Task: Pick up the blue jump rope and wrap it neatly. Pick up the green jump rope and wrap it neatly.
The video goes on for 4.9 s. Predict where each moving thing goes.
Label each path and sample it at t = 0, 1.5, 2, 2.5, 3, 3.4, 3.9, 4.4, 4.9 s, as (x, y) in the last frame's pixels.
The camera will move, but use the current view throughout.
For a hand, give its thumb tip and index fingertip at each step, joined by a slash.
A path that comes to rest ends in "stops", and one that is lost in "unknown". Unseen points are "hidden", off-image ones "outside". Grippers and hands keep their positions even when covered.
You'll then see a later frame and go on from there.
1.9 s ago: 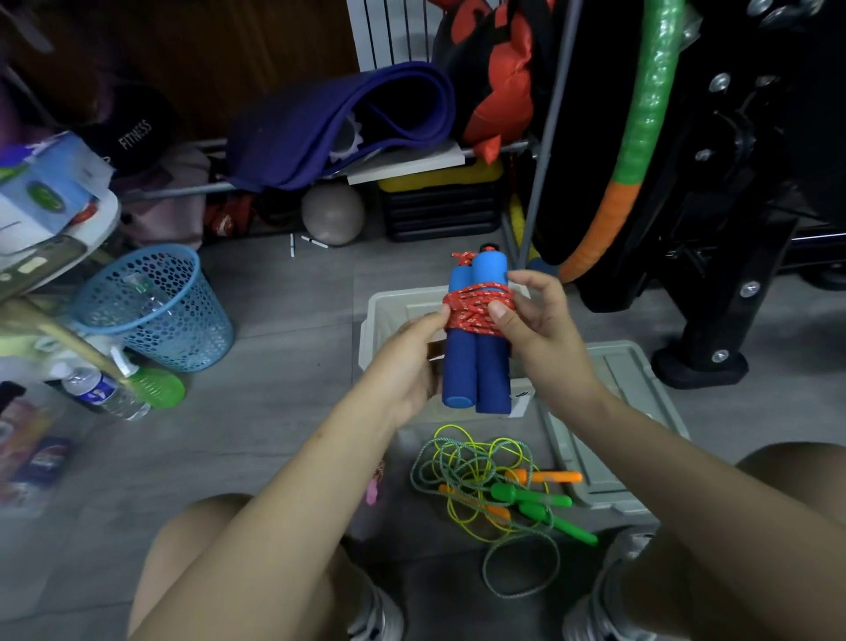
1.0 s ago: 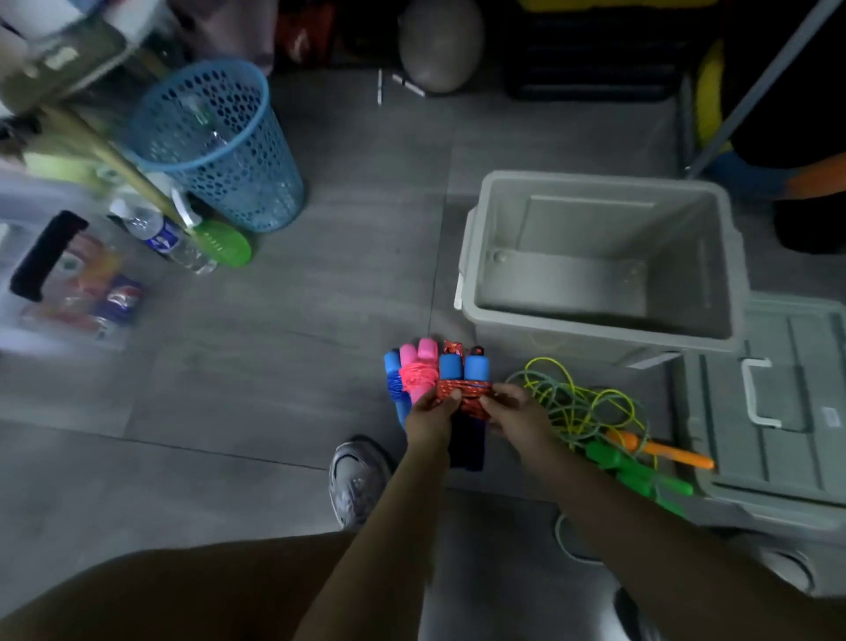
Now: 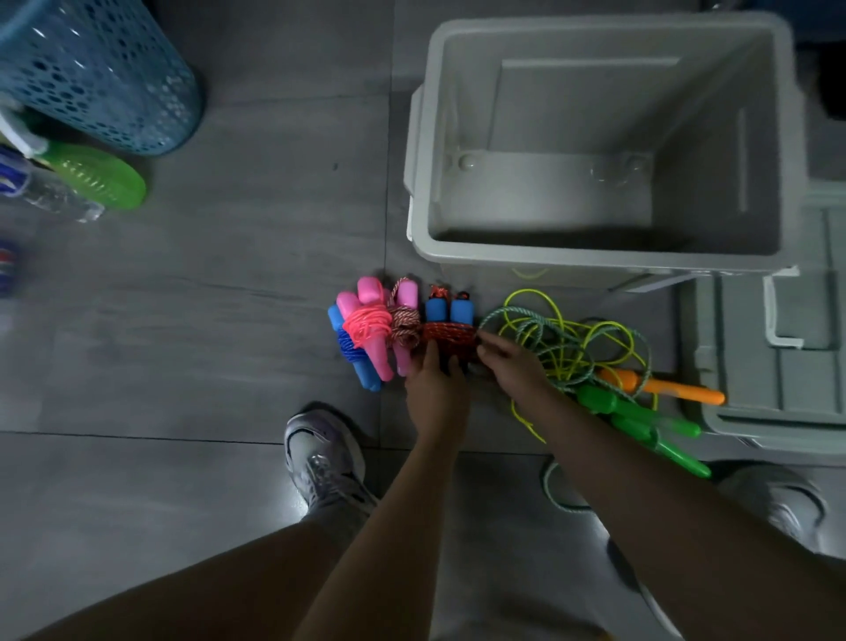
green-handled jump rope with green-white cord: (608, 407) (603, 399) (604, 396) (673, 451) hidden hidden hidden hidden hidden
left hand: (452, 357)/(431, 337) (583, 347)/(566, 344) (597, 376)/(575, 377) (693, 300)/(712, 333) unknown
right hand: (475, 347)/(476, 333) (642, 386)/(641, 376) (623, 414)/(627, 403) (735, 380)/(719, 367) unknown

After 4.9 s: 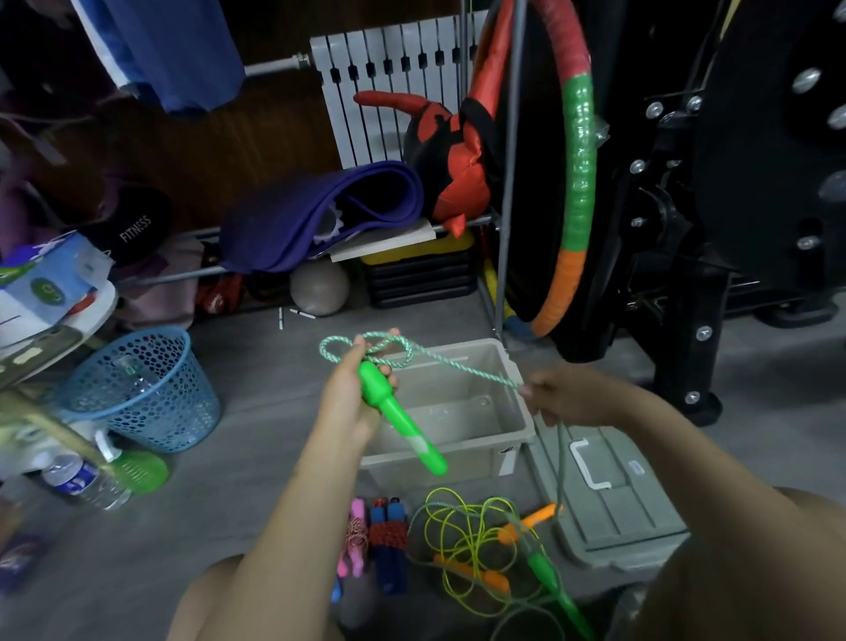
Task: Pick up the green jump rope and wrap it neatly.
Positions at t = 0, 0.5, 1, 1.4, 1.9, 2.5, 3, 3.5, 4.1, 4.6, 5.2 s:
green-handled jump rope with green-white cord: (397, 394) (462, 426) (375, 412) (432, 410) (437, 410) (409, 401) (445, 410) (380, 394) (456, 410) (414, 405) (443, 404)
left hand: (369, 337)/(370, 343) (488, 403)/(489, 411) (358, 362)/(361, 365) (471, 415)/(457, 392) (440, 361)/(443, 372) (441, 393)/(428, 380) (461, 380)/(466, 389) (377, 345)/(376, 357) (482, 411)/(475, 406) (415, 359)/(416, 372) (485, 438)/(462, 412)
right hand: (515, 387)/(533, 413) (491, 339)/(487, 358) (490, 433)/(506, 460) (484, 369)/(483, 381) (485, 365)/(464, 383) (506, 376)/(513, 396) (507, 333)/(505, 347) (495, 436)/(502, 455) (486, 346)/(476, 354) (461, 417)/(456, 459) (487, 350)/(480, 372)

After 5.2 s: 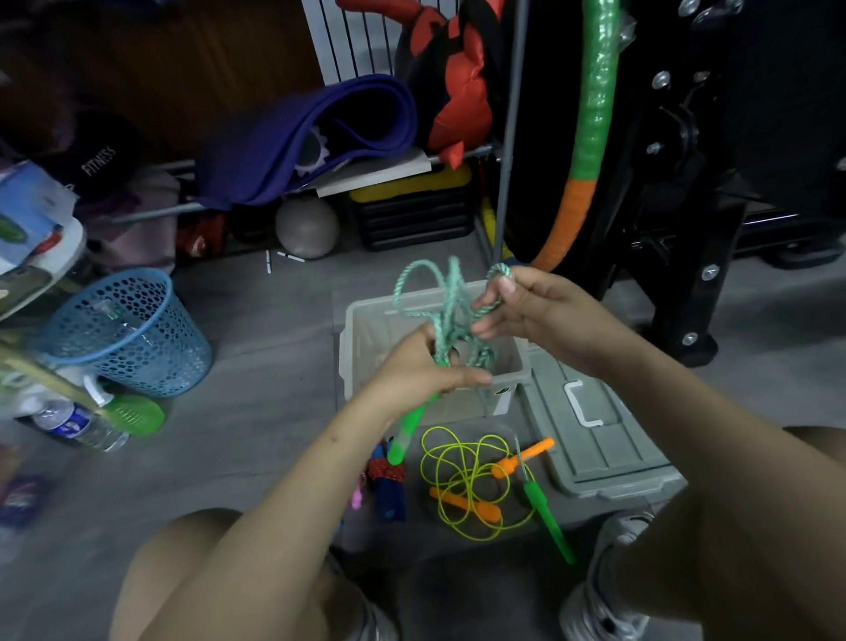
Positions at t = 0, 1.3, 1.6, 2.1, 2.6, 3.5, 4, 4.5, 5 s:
green-handled jump rope with green-white cord: (442, 341) (371, 340) (437, 345) (424, 359) (361, 350) (458, 408) (464, 403) (460, 382) (468, 366)
left hand: (485, 376)/(461, 350) (375, 297)/(375, 302) (488, 372)/(468, 346) (445, 315)/(442, 321) (365, 301)/(359, 310) (471, 379)/(482, 341) (481, 370)/(482, 349) (432, 338)/(427, 302) (447, 325)/(456, 338)
right hand: (491, 281)/(483, 306) (491, 374)/(502, 395) (477, 301)/(473, 314) (468, 363)/(475, 383) (513, 399)/(526, 421) (483, 304)/(472, 310) (490, 298)/(477, 302) (455, 344)/(445, 330) (448, 367)/(444, 333)

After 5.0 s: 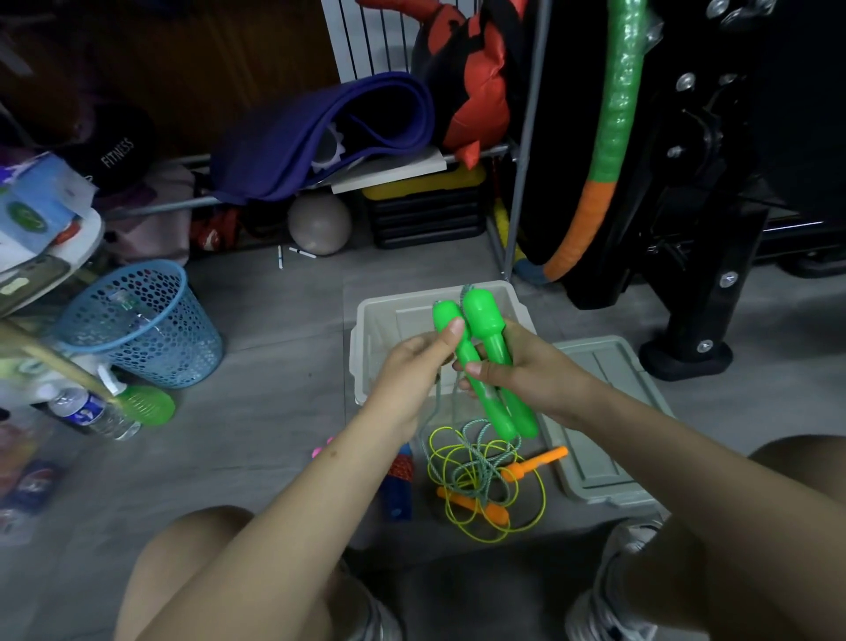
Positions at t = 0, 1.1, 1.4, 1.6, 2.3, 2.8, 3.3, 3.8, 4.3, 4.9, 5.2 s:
green-handled jump rope with green-white cord: (484, 367) (442, 343) (442, 346) (443, 346) (456, 373) (453, 365) (434, 352) (425, 345) (419, 344) (439, 360) (446, 388)
left hand: (464, 326)/(472, 339) (456, 316)/(470, 318) (451, 313)/(473, 313) (456, 317)/(475, 315) (476, 363)/(499, 367) (471, 343)/(487, 350) (446, 321)/(455, 325) (439, 312)/(460, 314) (432, 311)/(443, 315) (476, 351)/(471, 349) (496, 416)/(480, 399)
right hand: (464, 368)/(460, 334) (442, 386)/(438, 393) (452, 394)/(446, 407) (453, 392)/(450, 412) (494, 297)/(466, 274) (483, 324)/(477, 334) (472, 341)/(469, 348) (438, 362)/(436, 322) (442, 357)/(443, 334) (479, 341)/(476, 324) (457, 372)/(452, 364)

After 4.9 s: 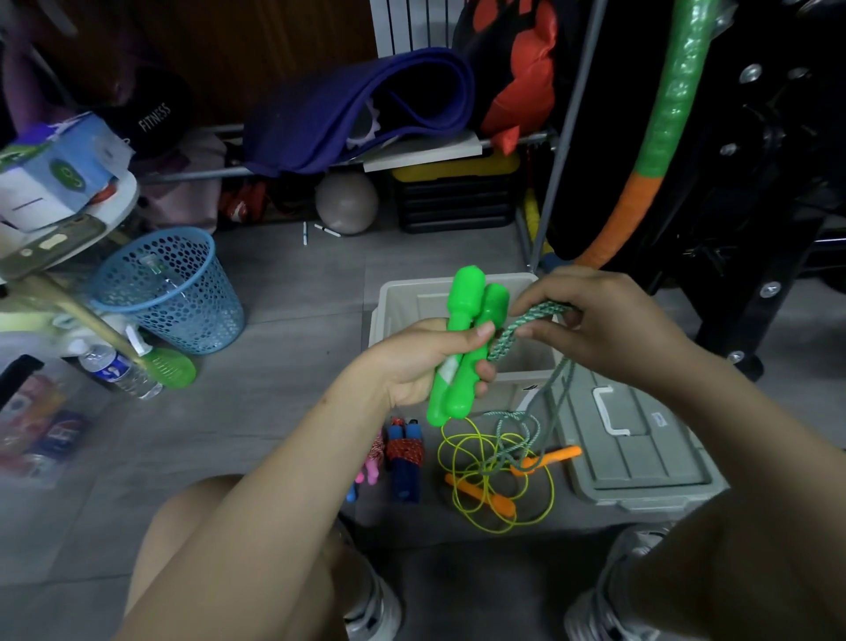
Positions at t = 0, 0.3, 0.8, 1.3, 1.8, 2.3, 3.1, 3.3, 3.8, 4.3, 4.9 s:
green-handled jump rope with green-white cord: (471, 346) (476, 375) (515, 400) (491, 358) (473, 337) (488, 382) (503, 370) (489, 357) (487, 345) (487, 351) (493, 351)
left hand: (512, 339)/(504, 338) (525, 408)/(510, 389) (523, 448)/(523, 439) (506, 392)/(523, 373) (504, 344)/(507, 334) (528, 395)/(521, 381) (524, 394)/(532, 333) (511, 361)/(517, 312) (512, 346)/(510, 336) (488, 299)/(499, 308) (489, 326)/(518, 353)
right hand: (515, 330)/(512, 312) (490, 359)/(484, 351) (504, 337)/(503, 356) (535, 292)/(499, 327) (505, 328)/(514, 366) (493, 350)/(511, 350) (536, 292)/(514, 343) (539, 287)/(506, 327) (510, 308)/(505, 343) (500, 322)/(500, 336) (493, 319)/(503, 334)

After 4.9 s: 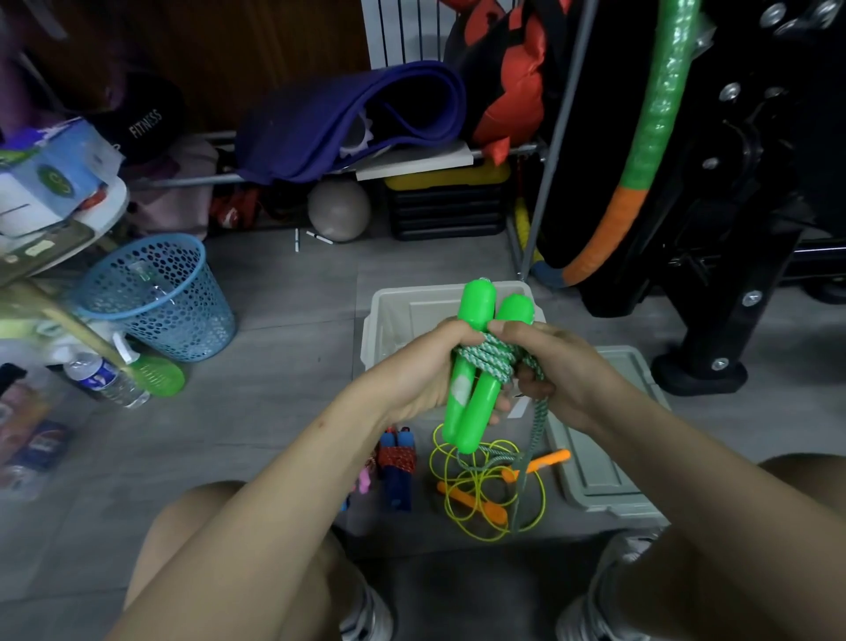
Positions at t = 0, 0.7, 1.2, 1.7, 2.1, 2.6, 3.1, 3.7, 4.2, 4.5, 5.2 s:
green-handled jump rope with green-white cord: (485, 359) (498, 343) (501, 335) (484, 311) (484, 308) (480, 340) (501, 411) (489, 445) (486, 413) (479, 372) (467, 323)
left hand: (481, 335)/(509, 362) (513, 368)/(520, 399) (511, 367)/(524, 380) (486, 339)/(483, 345) (485, 336)/(484, 306) (475, 363)/(480, 332) (469, 436)/(507, 395) (449, 461)/(490, 427) (453, 438)/(497, 392) (458, 392)/(480, 353) (451, 331)/(456, 276)
right hand: (485, 329)/(495, 343) (490, 308)/(501, 324) (507, 303)/(500, 310) (502, 303)/(495, 317) (508, 303)/(507, 325) (505, 342)/(541, 350) (500, 379)/(510, 360) (494, 403)/(497, 401) (489, 371)/(499, 369) (500, 330)/(476, 347) (525, 298)/(455, 347)

